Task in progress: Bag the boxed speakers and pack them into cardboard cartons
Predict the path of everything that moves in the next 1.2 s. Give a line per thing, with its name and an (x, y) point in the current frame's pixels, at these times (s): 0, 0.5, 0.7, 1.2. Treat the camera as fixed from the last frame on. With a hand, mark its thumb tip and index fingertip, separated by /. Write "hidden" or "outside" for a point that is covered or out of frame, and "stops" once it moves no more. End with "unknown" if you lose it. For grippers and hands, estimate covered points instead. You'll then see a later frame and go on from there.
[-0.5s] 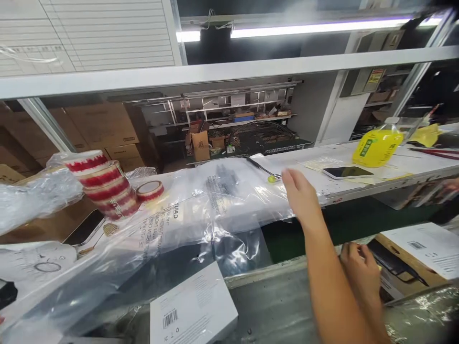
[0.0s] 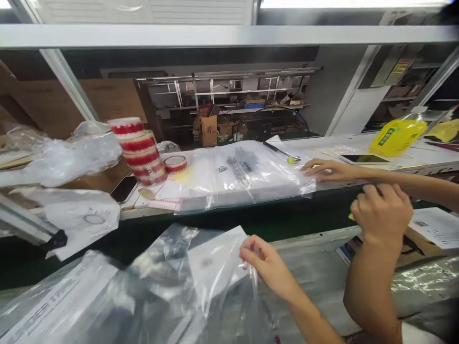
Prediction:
clear plastic bag: (179, 296) outside outside outside
right hand: (242, 244)/(243, 249) (171, 331)/(190, 332) (185, 341)/outside outside

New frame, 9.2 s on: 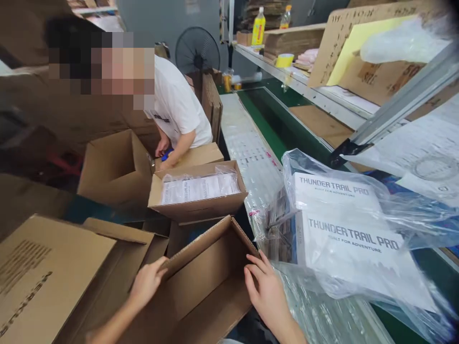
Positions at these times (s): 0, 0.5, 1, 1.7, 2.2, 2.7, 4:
empty cardboard carton: (201, 287) (212, 239) (229, 217) hidden hidden hidden hidden
Thunder Trail Pro speaker box: (331, 196) (331, 196) (331, 196) (315, 189) (300, 176) hidden (306, 182)
Thunder Trail Pro speaker box: (355, 253) (355, 253) (355, 253) (319, 235) (323, 229) hidden (317, 237)
left hand: (162, 266)/(167, 262) (206, 224)/(208, 222) (226, 218)/(229, 216) (351, 177)/(343, 184) (340, 204)/(331, 200) unknown
right hand: (248, 267)/(242, 269) (243, 309)/(241, 308) outside/(330, 342) (389, 241)/(389, 223) outside unknown

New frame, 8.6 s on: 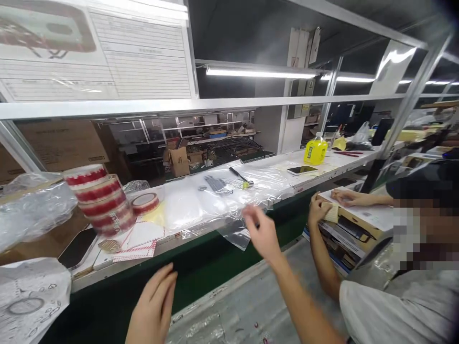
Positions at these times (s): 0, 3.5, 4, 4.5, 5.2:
small yellow-headed mallet: (241, 179) (290, 218) (208, 187) (228, 176) (241, 178)
clear plastic bag: (240, 205) (240, 205) (240, 205) (240, 205) (238, 257)
left hand: (174, 270)/(181, 257) (234, 195)/(223, 194) (232, 196)/(223, 194) (232, 195)/(223, 193) (221, 192)/(223, 200)
right hand: (247, 217)/(242, 211) (328, 204)/(314, 197) (210, 195)/(214, 198) (239, 181)/(229, 181) (248, 216)/(250, 212)

